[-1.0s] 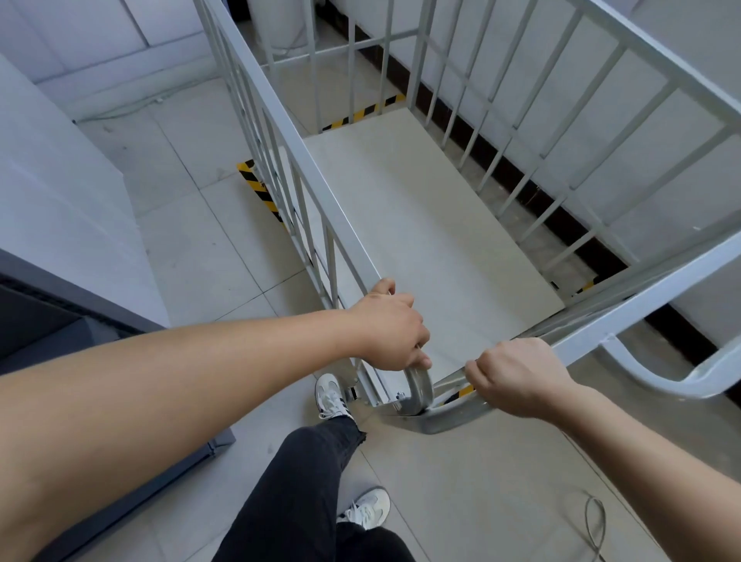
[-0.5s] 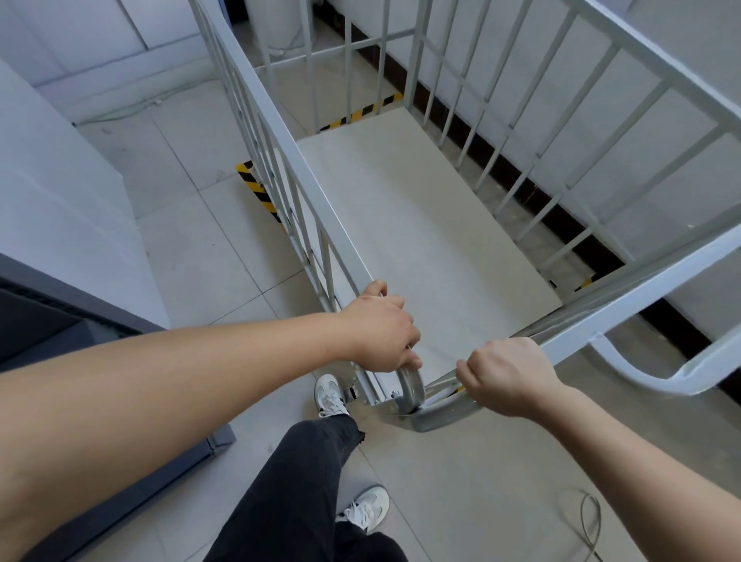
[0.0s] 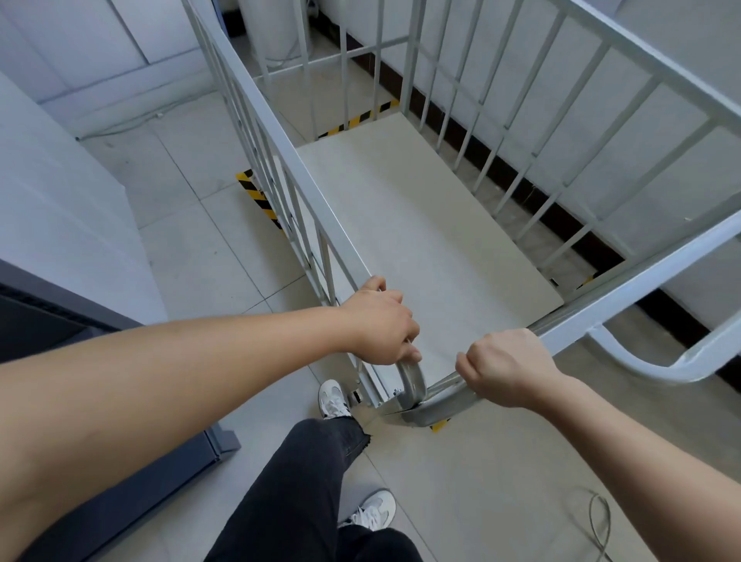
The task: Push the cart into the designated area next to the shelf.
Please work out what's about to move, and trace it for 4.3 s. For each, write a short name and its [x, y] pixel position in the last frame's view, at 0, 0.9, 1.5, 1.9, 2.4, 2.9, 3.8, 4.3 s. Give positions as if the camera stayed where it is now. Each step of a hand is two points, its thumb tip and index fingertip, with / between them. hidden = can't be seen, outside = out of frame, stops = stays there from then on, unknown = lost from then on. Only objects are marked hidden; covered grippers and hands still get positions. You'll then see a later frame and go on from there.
white metal cage cart: [424, 241] [418, 236] [422, 227] [428, 215] [502, 206] [572, 210] [573, 219] [570, 216]
left hand: [422, 348]/[398, 346] [423, 345]/[399, 343] [422, 344]/[398, 342] [417, 350]/[390, 344] [567, 292]/[543, 313] [643, 291]/[590, 313] [640, 284]/[586, 305] [638, 283]/[585, 305]
right hand: [458, 344]/[496, 359] [458, 341]/[495, 360] [461, 343]/[496, 359] [456, 347]/[493, 364] [573, 269]/[611, 288] [673, 255]/[672, 260] [672, 260]/[668, 253] [671, 259]/[669, 254]

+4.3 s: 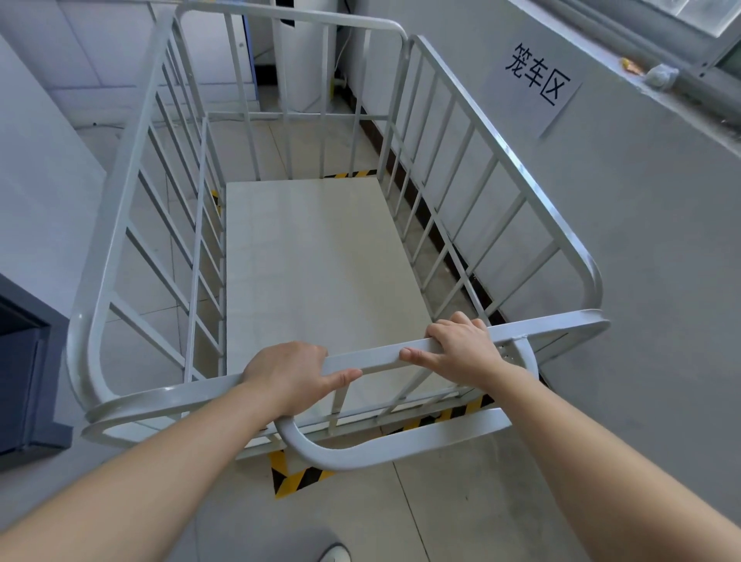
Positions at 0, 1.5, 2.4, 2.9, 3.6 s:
white metal cage cart: [322, 282] [397, 292] [419, 272] [471, 247] [494, 242]
left hand: [358, 366]/[317, 376] [404, 398]/[376, 442] [452, 401]/[409, 447] [525, 347]/[483, 393] [545, 339]/[513, 382]
right hand: [402, 352]/[436, 353] [452, 396]/[481, 416] [471, 390]/[479, 402] [533, 330]/[565, 348] [552, 323]/[560, 339]

